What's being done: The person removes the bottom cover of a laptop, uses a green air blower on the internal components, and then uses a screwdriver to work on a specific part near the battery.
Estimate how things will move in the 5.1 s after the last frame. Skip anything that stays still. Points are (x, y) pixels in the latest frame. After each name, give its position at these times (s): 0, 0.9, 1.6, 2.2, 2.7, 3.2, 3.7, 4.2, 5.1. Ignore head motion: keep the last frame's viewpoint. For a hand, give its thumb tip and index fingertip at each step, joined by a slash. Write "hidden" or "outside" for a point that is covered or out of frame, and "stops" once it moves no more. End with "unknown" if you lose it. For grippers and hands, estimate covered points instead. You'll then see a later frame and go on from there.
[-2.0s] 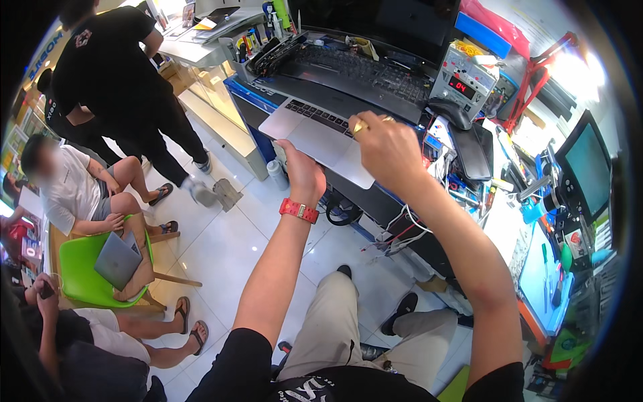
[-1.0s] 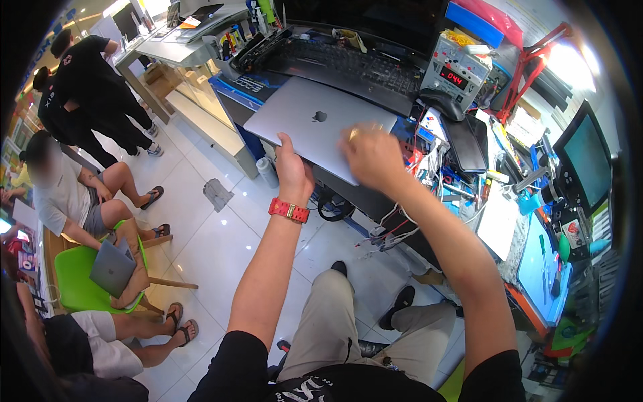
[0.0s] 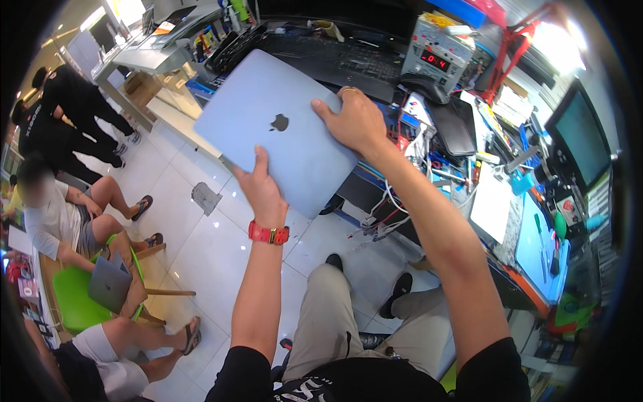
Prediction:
gray MacBook laptop: (279, 129) (415, 375) (401, 339) (401, 341) (407, 342) (399, 342) stops
green rubber air blower: (560, 224) (560, 224) (560, 224) (560, 224) (560, 224) (560, 216) (514, 322) (464, 358) (480, 349)
left hand: (259, 147)/(247, 139) (374, 394)/(399, 401) (384, 367)/(401, 357) (369, 327)/(362, 300) (402, 309)/(396, 300) (392, 290)/(375, 295) (439, 315)/(438, 293) (442, 349)/(445, 348) (344, 302)/(340, 289)
right hand: (316, 104)/(342, 99) (463, 306)/(433, 300) (410, 304)/(397, 298) (407, 303)/(400, 292) (535, 267)/(538, 266) (559, 220)/(566, 209) (511, 331)/(521, 310) (484, 358)/(477, 348) (499, 328)/(488, 334)

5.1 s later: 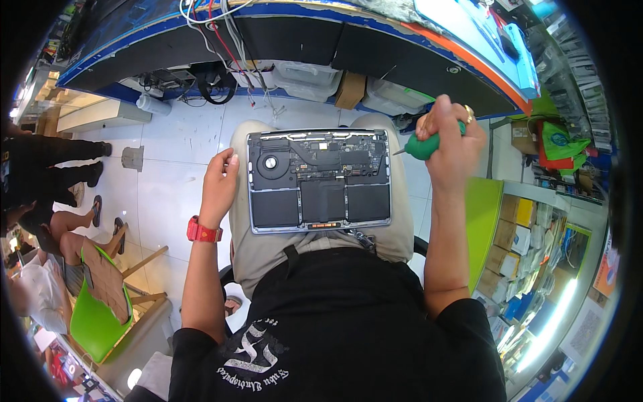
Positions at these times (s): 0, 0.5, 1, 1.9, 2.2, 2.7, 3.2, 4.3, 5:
green rubber air blower: (427, 144) (363, 131) (366, 135) (237, 131) (219, 136) (287, 116) (407, 132) (410, 159) (419, 152)
left hand: (237, 161)/(233, 152) (264, 210)/(237, 160) (263, 211)/(238, 161) (272, 202)/(246, 150) (272, 202)/(247, 150) (272, 202)/(246, 150) (269, 201)/(242, 152) (315, 214)/(314, 182) (380, 207)/(371, 172)
right hand: (442, 103)/(430, 118) (374, 81)/(366, 108) (382, 83)/(369, 111) (213, 91)/(233, 102) (186, 116)/(219, 119) (270, 64)/(290, 93) (415, 82)/(411, 115) (428, 123)/(414, 148) (439, 115)/(421, 145)

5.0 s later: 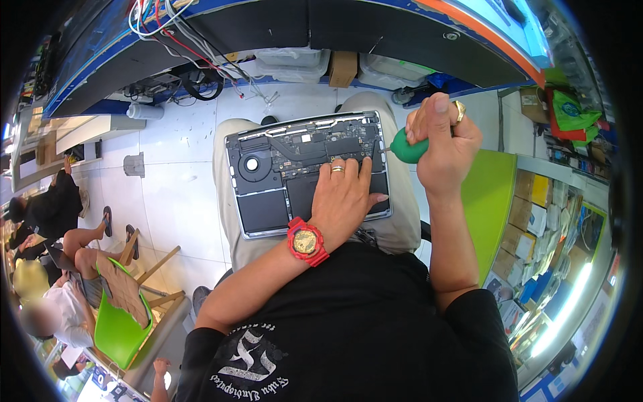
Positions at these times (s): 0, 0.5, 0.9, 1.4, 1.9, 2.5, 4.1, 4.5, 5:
gray MacBook laptop: (308, 174) (304, 175) (293, 179) (293, 177) (301, 176) (301, 176) (301, 176) (301, 176) (307, 177)
green rubber air blower: (411, 144) (384, 124) (329, 122) (238, 150) (226, 152) (221, 151) (293, 124) (314, 148) (234, 186)
left hand: (380, 197)/(367, 159) (378, 196)/(369, 165) (239, 155)/(231, 137) (216, 152)/(229, 136) (200, 154)/(228, 140) (185, 155)/(211, 128) (208, 134)/(277, 72) (178, 193)/(206, 146) (295, 254)/(280, 217)
right hand: (435, 92)/(417, 130) (394, 73)/(388, 111) (314, 58)/(328, 103) (212, 96)/(240, 132) (190, 111)/(233, 137) (181, 117)/(220, 133) (273, 135)/(286, 98) (299, 113)/(306, 110) (199, 166)/(219, 172)

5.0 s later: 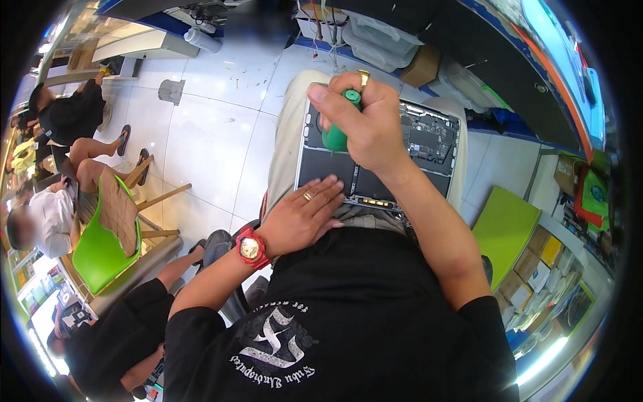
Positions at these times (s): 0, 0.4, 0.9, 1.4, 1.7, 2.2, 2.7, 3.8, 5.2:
gray MacBook laptop: (378, 154) (373, 151) (376, 153) (377, 151) (377, 151) (380, 152) (379, 152) (385, 152) (396, 141)
green rubber air blower: (339, 129) (411, 121) (496, 174) (493, 173) (504, 179) (452, 169) (436, 154) (430, 154) hidden
left hand: (337, 226)/(339, 183) (346, 223)/(347, 178) (402, 237)/(422, 205) (423, 247)/(442, 208) (426, 256)/(444, 213) (383, 238)/(401, 199) (365, 230)/(384, 199) (376, 180)/(387, 158) (413, 82)/(386, 96)
right hand: (312, 91)/(323, 109) (428, 78)/(413, 90) (530, 137)/(509, 156) (530, 130)/(511, 152) (542, 140)/(521, 159) (476, 120)/(462, 151) (456, 94)/(443, 131) (459, 93)/(445, 134) unknown

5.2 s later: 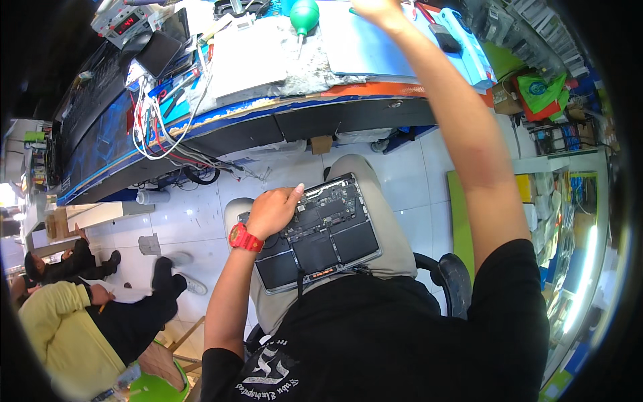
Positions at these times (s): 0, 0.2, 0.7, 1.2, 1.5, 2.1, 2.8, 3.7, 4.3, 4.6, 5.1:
left hand: (296, 187)/(288, 205) (292, 186)/(286, 206) (282, 188)/(280, 203) (274, 193)/(272, 205) (304, 240)/(298, 230) (329, 264)/(320, 243) (330, 260)/(319, 238) (335, 258)/(322, 231) stops
right hand: outside (393, 6)/(391, 5) (393, 8)/(394, 3) outside outside (335, 230)/(333, 227) (328, 227)/(326, 224) (339, 220)/(340, 216) (328, 230)/(325, 225) stops

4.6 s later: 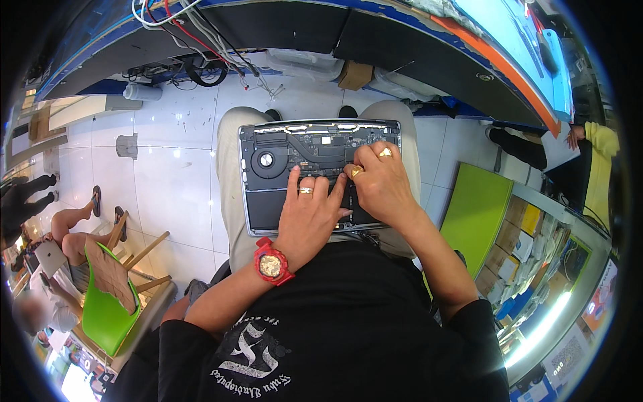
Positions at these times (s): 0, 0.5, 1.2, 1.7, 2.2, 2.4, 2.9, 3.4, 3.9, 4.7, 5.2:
right hand: (352, 177)/(352, 171) (353, 177)/(351, 169) (353, 179)/(352, 168) (349, 180)/(353, 175) (352, 181)/(355, 175) (352, 180)/(355, 174) (352, 179)/(356, 174) (359, 173)/(361, 166) (521, 36)/(522, 35) (516, 1)/outside (511, 9)/outside

